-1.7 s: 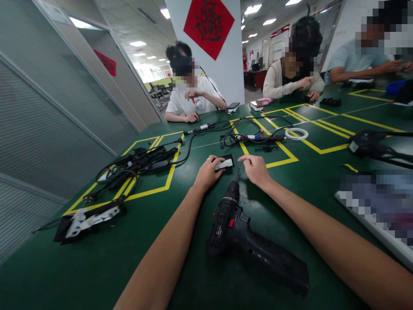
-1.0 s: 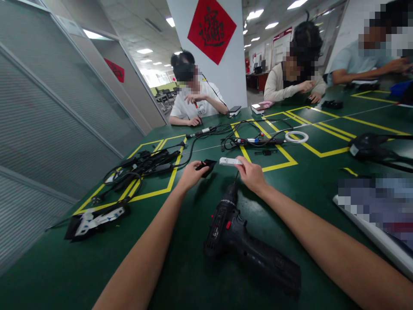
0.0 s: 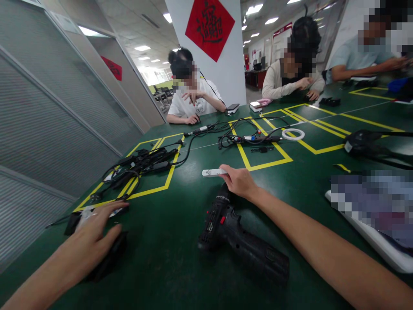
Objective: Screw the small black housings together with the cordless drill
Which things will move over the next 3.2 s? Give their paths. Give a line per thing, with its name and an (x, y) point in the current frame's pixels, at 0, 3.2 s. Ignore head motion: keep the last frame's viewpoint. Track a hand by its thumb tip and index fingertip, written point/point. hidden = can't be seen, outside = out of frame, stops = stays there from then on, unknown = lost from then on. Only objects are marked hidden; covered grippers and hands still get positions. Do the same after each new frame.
white plastic insert: (214, 173) (89, 255)
left hand: (123, 221)/(127, 205) (183, 206)/(180, 186)
right hand: (222, 175)/(220, 169) (215, 176)/(210, 165)

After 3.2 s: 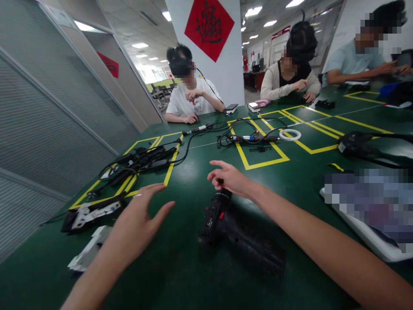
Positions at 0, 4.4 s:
right hand: (214, 174)/(209, 163) (235, 168)/(228, 164)

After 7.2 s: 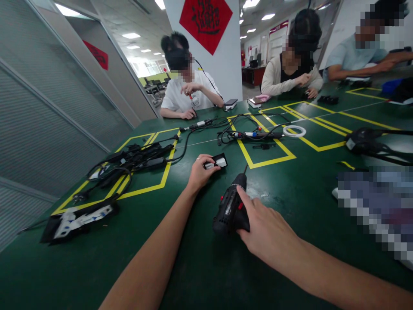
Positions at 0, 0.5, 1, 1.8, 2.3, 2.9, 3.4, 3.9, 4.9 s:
black cordless drill: (237, 214) (234, 218) (246, 223) (246, 223) (246, 223) (246, 223) (234, 215) (239, 210) (264, 193)
right hand: (243, 230)/(238, 187) (241, 235)/(235, 192) (226, 176)/(226, 162) (225, 163)/(221, 162) (225, 163)/(221, 161) (226, 163)/(222, 160) (253, 247)/(233, 198) (246, 225)/(241, 179) (246, 203)/(244, 205)

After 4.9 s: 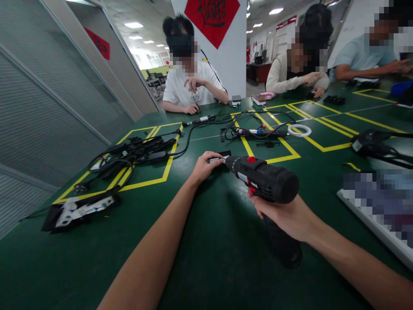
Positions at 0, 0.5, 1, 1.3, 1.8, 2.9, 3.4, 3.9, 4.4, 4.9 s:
black cordless drill: (268, 191) (266, 193) (263, 192) (260, 194) (246, 180) (254, 187) (252, 188) (255, 187) stops
right hand: (251, 199)/(248, 202) (252, 202)/(248, 201) (251, 204)/(243, 186) (245, 210)/(239, 192) (240, 197)/(233, 179) (243, 202)/(236, 188) (242, 207)/(238, 195) (244, 203)/(244, 202) (245, 208)/(241, 199) (245, 207)/(242, 202)

